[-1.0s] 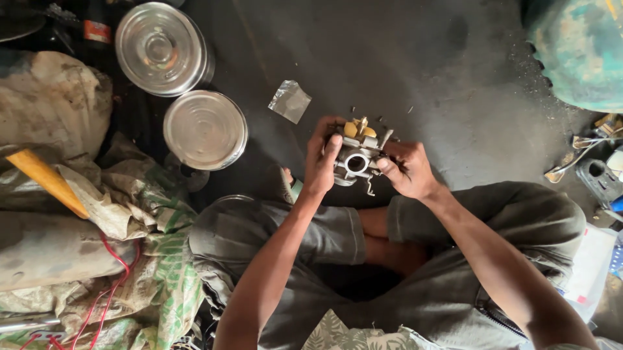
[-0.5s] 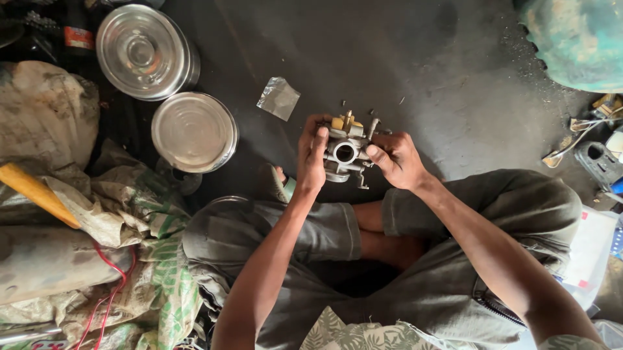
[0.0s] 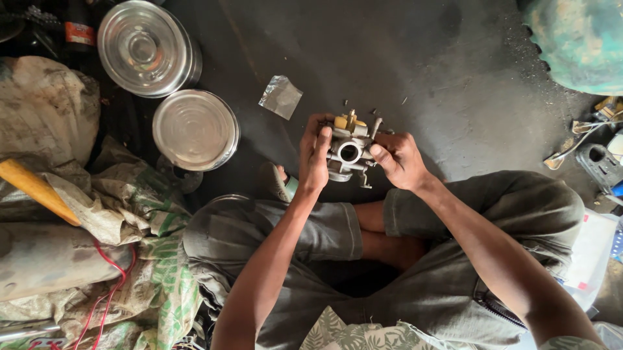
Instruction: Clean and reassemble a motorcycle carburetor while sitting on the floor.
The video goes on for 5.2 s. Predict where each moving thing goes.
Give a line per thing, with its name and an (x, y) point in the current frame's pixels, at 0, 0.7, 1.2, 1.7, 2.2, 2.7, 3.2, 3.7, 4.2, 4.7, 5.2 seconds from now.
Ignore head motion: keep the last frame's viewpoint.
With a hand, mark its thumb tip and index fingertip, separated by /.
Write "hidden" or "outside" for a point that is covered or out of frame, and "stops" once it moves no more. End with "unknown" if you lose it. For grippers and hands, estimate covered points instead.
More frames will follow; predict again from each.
silver metal carburetor with yellow floats: (351, 150) (351, 152) (351, 152) (353, 151) (363, 139) (362, 142) (349, 142) (358, 136) (355, 136) stops
left hand: (326, 127)/(334, 120) (329, 132)/(337, 120) (329, 129)/(337, 120) (330, 130)/(337, 121) (339, 126)/(348, 115) (344, 124)/(345, 120) (318, 123)/(341, 125) (336, 123)/(343, 120) (337, 122)/(345, 122) (331, 120)/(353, 129) (328, 121)/(345, 120)
right hand: (373, 147)/(386, 158) (372, 155)/(383, 157) (370, 160)/(387, 154) (374, 149)/(383, 155) (389, 128)/(387, 155) (393, 122)/(389, 158) (383, 134)/(384, 130) (374, 139)/(383, 123) (379, 146)/(377, 126) (385, 145)/(382, 125) (380, 148)/(377, 124)

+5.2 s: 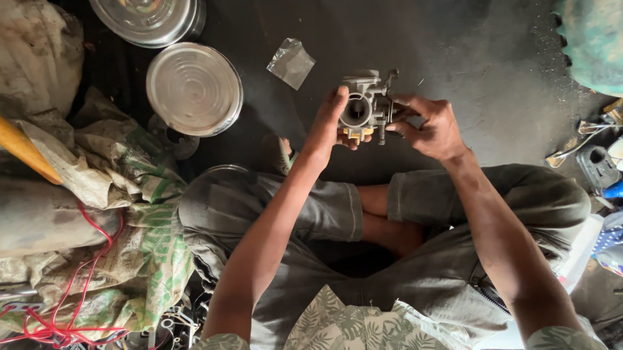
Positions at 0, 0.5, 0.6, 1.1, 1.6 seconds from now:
left hand: (342, 89)/(355, 90) (362, 97)/(349, 62) (362, 115)/(359, 66) (353, 124)/(362, 72) (360, 122)/(354, 78)

